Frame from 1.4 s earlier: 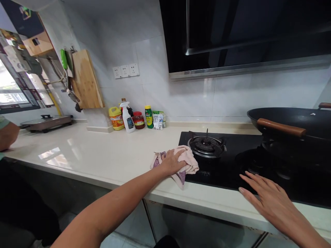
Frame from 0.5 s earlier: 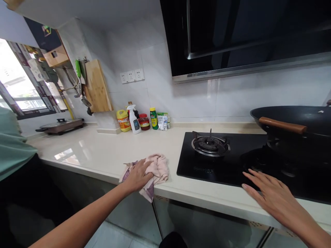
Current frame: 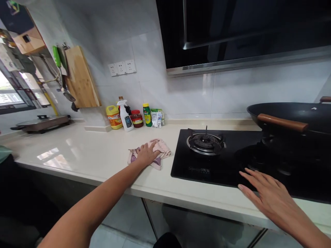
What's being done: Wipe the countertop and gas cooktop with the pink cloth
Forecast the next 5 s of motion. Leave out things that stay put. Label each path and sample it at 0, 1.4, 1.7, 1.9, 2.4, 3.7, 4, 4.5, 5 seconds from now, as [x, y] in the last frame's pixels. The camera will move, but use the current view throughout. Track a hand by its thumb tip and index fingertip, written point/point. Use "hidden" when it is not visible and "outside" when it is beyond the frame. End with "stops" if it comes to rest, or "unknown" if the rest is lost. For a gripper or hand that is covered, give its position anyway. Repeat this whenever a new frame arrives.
pink cloth with purple pattern: [152, 153] [160, 160] [165, 178] [174, 185] [176, 165] [145, 183] [128, 180] [182, 199] [189, 201]
left hand: [158, 151]/[156, 141] [171, 157]/[169, 151] [178, 179]/[175, 163] [187, 194]/[186, 173] [191, 160]/[184, 151] [156, 180]/[155, 173] [140, 172]/[137, 166] [202, 211]/[191, 190] [204, 215]/[196, 193]

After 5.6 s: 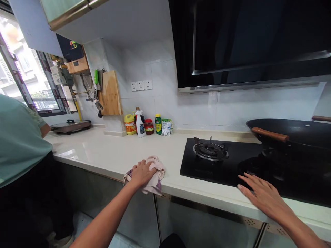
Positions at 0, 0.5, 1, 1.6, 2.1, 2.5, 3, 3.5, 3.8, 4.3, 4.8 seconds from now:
pink cloth with purple pattern: [148, 174] [161, 158] [171, 163] [168, 170] [175, 155] [172, 165] [171, 184] [206, 197] [195, 194] [131, 177] [146, 180]
left hand: [154, 168]/[152, 165] [169, 153]/[165, 151] [182, 161]/[179, 158] [179, 164]/[177, 162] [185, 151]/[180, 149] [184, 160]/[179, 158] [182, 184]/[178, 174] [219, 214]/[219, 193] [202, 204]/[209, 196] [133, 184]/[141, 177] [149, 188]/[154, 176]

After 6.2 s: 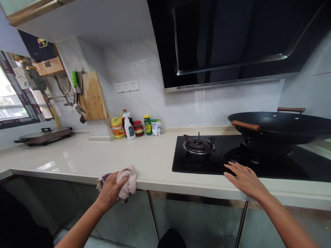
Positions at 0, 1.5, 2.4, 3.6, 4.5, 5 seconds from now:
pink cloth with purple pattern: [119, 182] [204, 190] [195, 193] [268, 200] [193, 195] [220, 196]
left hand: [124, 188]/[129, 178] [213, 198]/[215, 182] [175, 175]/[177, 168] [174, 172]/[173, 168] stops
right hand: [226, 174]/[224, 166] [234, 179]/[225, 172] [207, 197]/[204, 174] [271, 203]/[270, 182] [195, 199]/[187, 183] unknown

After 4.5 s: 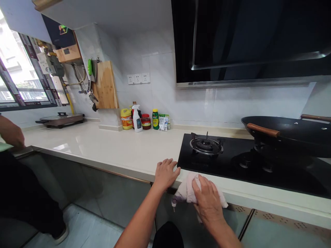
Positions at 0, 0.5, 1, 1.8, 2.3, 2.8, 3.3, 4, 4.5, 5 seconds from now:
pink cloth with purple pattern: [197, 192] [224, 198] [256, 205] hidden hidden hidden [200, 175] [209, 177] [216, 179] [221, 185]

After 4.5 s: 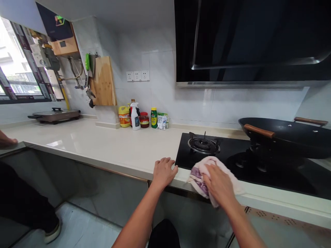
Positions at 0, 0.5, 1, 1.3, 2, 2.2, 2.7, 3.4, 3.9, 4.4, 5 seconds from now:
pink cloth with purple pattern: [213, 178] [218, 184] [247, 193] [198, 182] [237, 197] [237, 196] [196, 186] [197, 182] [195, 173] [197, 172] [179, 166]
left hand: [175, 167]/[175, 163] [174, 166]/[175, 164] [175, 166]/[175, 164] [175, 166]/[175, 164] [175, 167]/[175, 164] [175, 166]/[175, 164] [175, 166]/[175, 164] [175, 167]/[175, 164] [174, 166]/[175, 165] [196, 168]/[197, 160] [176, 166]/[178, 158]
right hand: [206, 175]/[204, 168] [216, 182]/[215, 172] [238, 191]/[243, 185] [190, 189]/[192, 175] [240, 209]/[238, 190] [238, 207]/[236, 189] [193, 193]/[187, 176] [202, 177]/[202, 165] [202, 169]/[201, 160] [212, 170]/[207, 164] [212, 169]/[208, 166]

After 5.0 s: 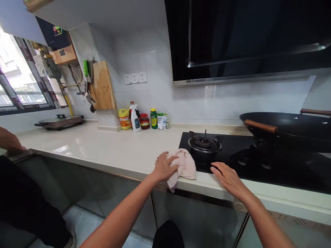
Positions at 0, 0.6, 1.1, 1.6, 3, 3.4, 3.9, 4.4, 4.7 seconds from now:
pink cloth with purple pattern: [178, 166] [176, 160] [180, 150] [184, 148] [167, 146] [159, 147] [167, 142] [167, 152] [164, 158]
left hand: [175, 166]/[177, 158] [183, 168]/[178, 157] [191, 153]/[187, 148] [192, 153]/[190, 147] [171, 146]/[169, 142] [165, 145]/[160, 143] [178, 141]/[171, 137] [177, 152]/[174, 146] [172, 157]/[172, 150]
right hand: [212, 168]/[209, 165] [212, 172]/[213, 166] [212, 172]/[214, 166] [214, 171]/[215, 165] [214, 173]/[215, 166] stops

